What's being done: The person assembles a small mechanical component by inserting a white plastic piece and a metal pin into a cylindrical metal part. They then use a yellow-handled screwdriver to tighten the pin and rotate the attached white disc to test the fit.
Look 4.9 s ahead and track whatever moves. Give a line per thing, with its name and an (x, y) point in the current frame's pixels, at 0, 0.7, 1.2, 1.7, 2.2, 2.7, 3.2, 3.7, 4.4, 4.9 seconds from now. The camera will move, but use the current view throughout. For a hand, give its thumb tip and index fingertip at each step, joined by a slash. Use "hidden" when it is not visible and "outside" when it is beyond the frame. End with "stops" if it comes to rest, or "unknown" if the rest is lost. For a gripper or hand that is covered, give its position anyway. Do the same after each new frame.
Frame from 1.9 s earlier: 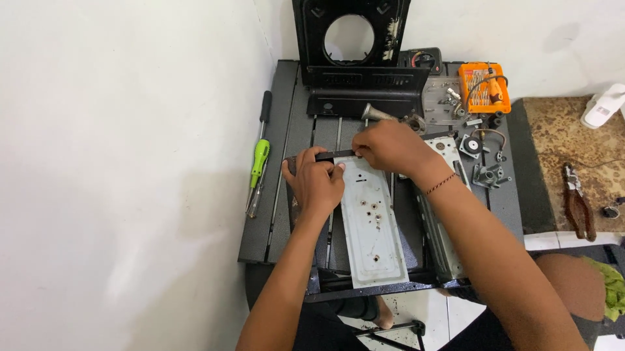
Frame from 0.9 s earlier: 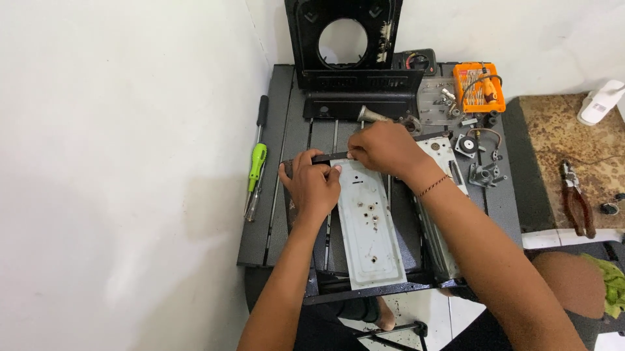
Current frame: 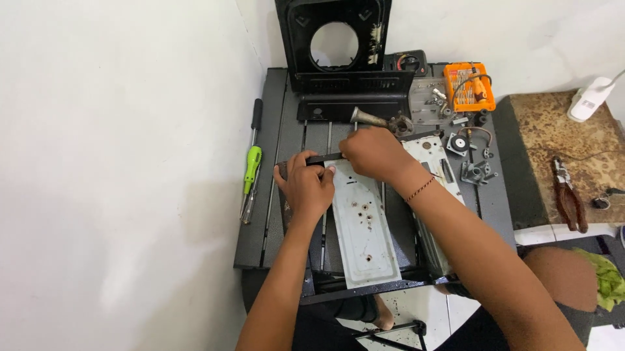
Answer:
yellow and dark green screwdriver: hidden hidden (479, 232) (402, 90) (375, 103) (370, 107) (359, 114) (354, 122) (354, 126) (354, 128)
right hand: (351, 153)/(354, 157) (498, 216)/(498, 214) (464, 233)/(470, 230) (393, 97)/(403, 72) (370, 109)/(376, 92) (365, 112)/(370, 93) (350, 120)/(359, 99) (355, 113)/(352, 71) (344, 109)/(349, 83) (344, 110)/(343, 86)

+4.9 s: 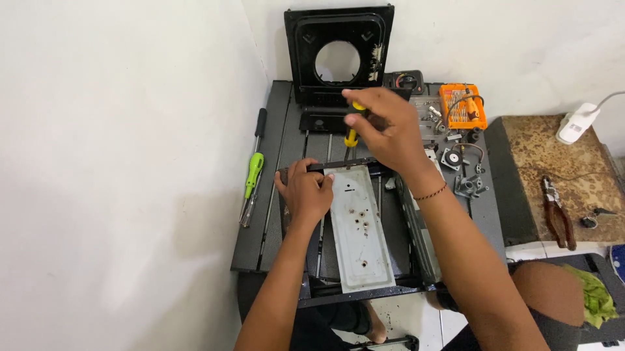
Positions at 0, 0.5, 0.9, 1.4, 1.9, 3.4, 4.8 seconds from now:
yellow and dark green screwdriver: (353, 135) (353, 132) (351, 134) (348, 133) (348, 133) (347, 137) (341, 141)
left hand: (327, 176)/(329, 190) (327, 177)/(328, 192) (327, 172)/(327, 177) (328, 178)/(327, 187) stops
right hand: (344, 118)/(344, 96) (361, 110)/(346, 87) (346, 114)/(342, 95) (335, 110)/(331, 97) (335, 116)/(343, 97) (337, 124)/(337, 100) (336, 118)/(319, 110)

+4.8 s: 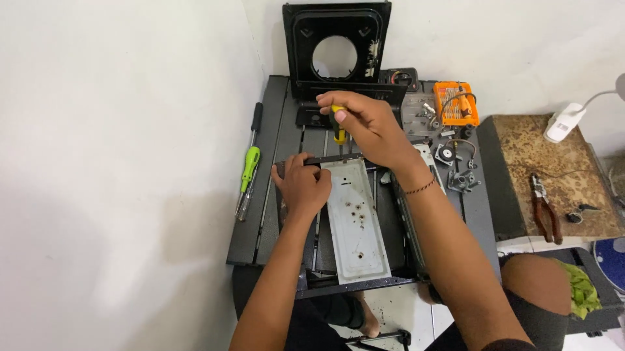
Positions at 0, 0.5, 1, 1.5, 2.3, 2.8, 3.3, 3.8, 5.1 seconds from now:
black stove chassis with white metal plates: (368, 218) (368, 219) (368, 219) (368, 219) (368, 219) (368, 219) (368, 219) (359, 214) (342, 214)
yellow and dark green screwdriver: (340, 132) (346, 129) (349, 129) (344, 127) (343, 126) (344, 125) (360, 99) (489, 226) (456, 248)
left hand: (321, 171)/(326, 182) (321, 172)/(327, 183) (320, 171)/(325, 180) (320, 173)/(325, 185) (320, 173)/(325, 183) (322, 173)/(326, 181) (326, 174)/(325, 183) (327, 183)/(311, 166) (340, 284)/(343, 246)
right hand: (336, 108)/(319, 100) (342, 106)/(328, 91) (357, 97)/(338, 101) (344, 99)/(334, 94) (342, 103)/(335, 92) (343, 99)/(338, 90) (342, 108)/(360, 68) (461, 218)/(458, 226) (436, 234)/(429, 225)

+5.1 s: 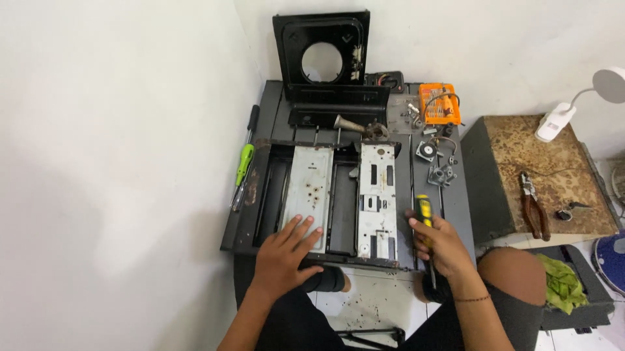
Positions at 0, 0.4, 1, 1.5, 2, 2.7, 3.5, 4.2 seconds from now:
black stove chassis with white metal plates: (322, 203) (323, 199) (322, 200) (324, 200) (323, 200) (323, 198) (319, 215) (316, 171)
yellow and dark green screwdriver: (428, 234) (417, 215) (409, 207) (405, 201) stops
metal gas burner with tube: (363, 129) (363, 129) (363, 129) (363, 129) (354, 129) (387, 92) (433, 143) (414, 161)
left hand: (321, 268)/(321, 231) (322, 260)/(322, 226) (325, 258)/(322, 225) (324, 259)/(323, 226) (325, 260)/(324, 227) (324, 260)/(323, 227) (320, 282)/(320, 250) (315, 229)/(316, 200)
right hand: (411, 223)/(407, 215) (409, 212)/(411, 191) (394, 203)/(416, 214) (401, 138)/(409, 129) (357, 130)/(362, 132) (385, 91)/(380, 79) (442, 138)/(431, 133) (423, 149)/(410, 145)

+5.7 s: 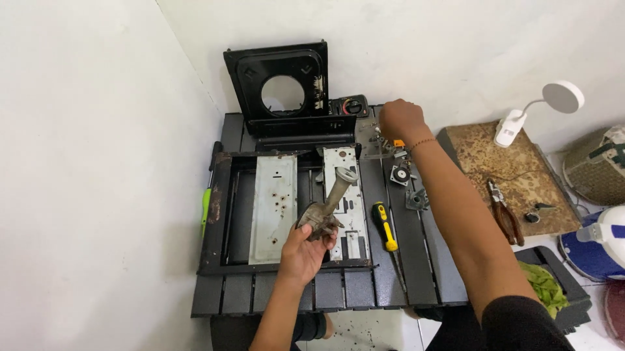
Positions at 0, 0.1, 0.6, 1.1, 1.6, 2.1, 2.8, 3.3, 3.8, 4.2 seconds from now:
small white igniter piece with metal pin: hidden hidden hidden (408, 167) (336, 236) (329, 231) (333, 231) (349, 224) (347, 222) (335, 228)
left hand: (309, 228)/(326, 212) (310, 229)/(326, 213) (314, 229)/(325, 209) (326, 234)/(325, 210) (336, 236)/(324, 210) (331, 234)/(322, 210) (331, 230)/(322, 211) (333, 232)/(321, 212) (336, 231)/(323, 209) (339, 235)/(325, 211)
right hand: (389, 127)/(390, 124) (386, 129)/(390, 126) (385, 125)/(388, 125) (411, 177)/(411, 170) (344, 237)/(340, 233) (341, 234)/(334, 234) (339, 235)/(336, 227) (350, 229)/(349, 219) (348, 224)/(343, 213) (344, 228)/(338, 224)

